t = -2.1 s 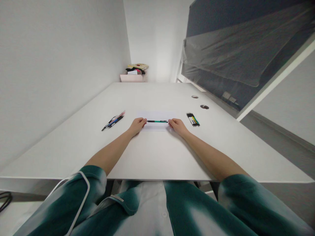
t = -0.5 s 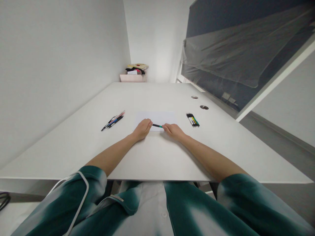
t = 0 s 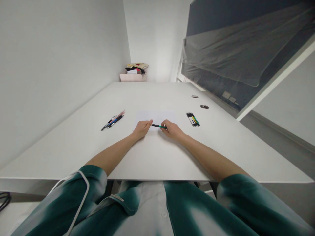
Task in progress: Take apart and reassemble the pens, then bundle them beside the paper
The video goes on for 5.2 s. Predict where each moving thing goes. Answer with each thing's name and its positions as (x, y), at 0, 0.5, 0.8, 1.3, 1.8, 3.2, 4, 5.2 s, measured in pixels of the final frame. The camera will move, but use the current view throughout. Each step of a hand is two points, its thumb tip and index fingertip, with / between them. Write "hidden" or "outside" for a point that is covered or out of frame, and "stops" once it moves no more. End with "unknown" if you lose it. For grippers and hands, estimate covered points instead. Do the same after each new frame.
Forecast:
left hand: (152, 120)/(147, 129) (153, 120)/(148, 130) (153, 120)/(148, 130) (153, 121)/(150, 132) (154, 124)/(154, 125) (151, 124)/(152, 124) (148, 121)/(149, 121) (150, 124)/(152, 124)
right hand: (161, 129)/(160, 126) (161, 128)/(158, 126) (160, 129)/(158, 126) (160, 129)/(158, 126) (161, 128)/(160, 127) (165, 127)/(163, 126) (167, 125)/(164, 124) (165, 127)/(164, 128)

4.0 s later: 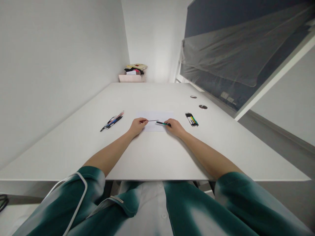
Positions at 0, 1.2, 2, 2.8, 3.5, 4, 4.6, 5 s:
thin ink refill: (153, 121) hidden (162, 128) stops
left hand: (147, 122)/(148, 122) (149, 125)/(151, 125) (152, 128)/(153, 125) (149, 128)/(151, 129) (149, 127)/(149, 126) (149, 132)/(144, 122) (149, 132)/(144, 121) (158, 138)/(158, 126)
right hand: (166, 126)/(163, 124) (164, 127)/(163, 128) (160, 129)/(160, 130) (162, 129)/(161, 130) (163, 126)/(163, 127) (164, 132)/(166, 123) (164, 132)/(167, 122) (161, 134)/(161, 126)

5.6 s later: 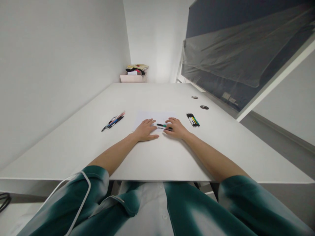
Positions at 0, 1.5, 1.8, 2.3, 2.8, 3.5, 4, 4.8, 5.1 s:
thin ink refill: (163, 128) (160, 129) (162, 128) (164, 128) (163, 128) (162, 128) (162, 129) (156, 125) (156, 125)
left hand: (158, 137)/(157, 129) (155, 129)/(156, 130) (156, 129)/(157, 130) (151, 129)/(151, 127) (153, 129)/(155, 128) (155, 129)/(157, 128) (157, 130)/(158, 130) (151, 126)/(152, 126) (150, 125)/(151, 126)
right hand: (164, 132)/(165, 131) (163, 129)/(161, 130) (161, 130)/(159, 129) (163, 129)/(161, 129) (163, 129)/(161, 129) (163, 130)/(160, 131) (161, 130)/(159, 131) (166, 126)/(164, 125) (165, 126)/(164, 126)

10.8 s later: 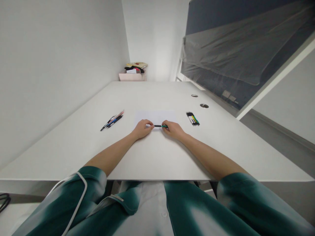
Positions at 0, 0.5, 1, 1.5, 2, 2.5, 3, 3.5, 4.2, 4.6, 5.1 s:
green and black pen: (162, 127) (162, 126) (162, 126) (162, 126) (162, 126) (161, 125) (160, 122) (161, 121) (162, 121) (166, 122) (180, 119)
right hand: (163, 128)/(162, 126) (162, 127)/(161, 127) (163, 128)/(162, 126) (163, 128)/(162, 127) (163, 127)/(161, 127) (164, 127)/(163, 125) (166, 123)/(166, 121) (172, 115)/(164, 119) (172, 116)/(165, 119) (163, 123)/(160, 121) (172, 118)/(173, 118)

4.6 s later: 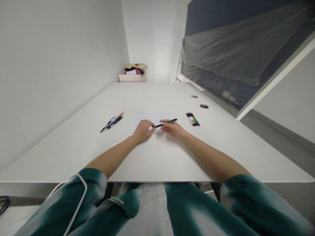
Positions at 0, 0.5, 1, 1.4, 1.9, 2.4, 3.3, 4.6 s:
green and black pen: (166, 123) (180, 119) (174, 121) (173, 121) (174, 122) (176, 120) (164, 123) (161, 127)
left hand: (155, 129)/(155, 128) (151, 129)/(151, 125) (151, 130)/(152, 126) (151, 130)/(151, 126) (151, 130)/(152, 126) (151, 129)/(152, 126) (155, 129)/(155, 128) (149, 124)/(150, 119)
right hand: (163, 124)/(160, 122) (172, 119)/(173, 119) (167, 123)/(168, 124) (166, 123)/(166, 125) (166, 123)/(167, 125) (167, 120)/(168, 122) (175, 110)/(160, 124) (164, 130)/(166, 132)

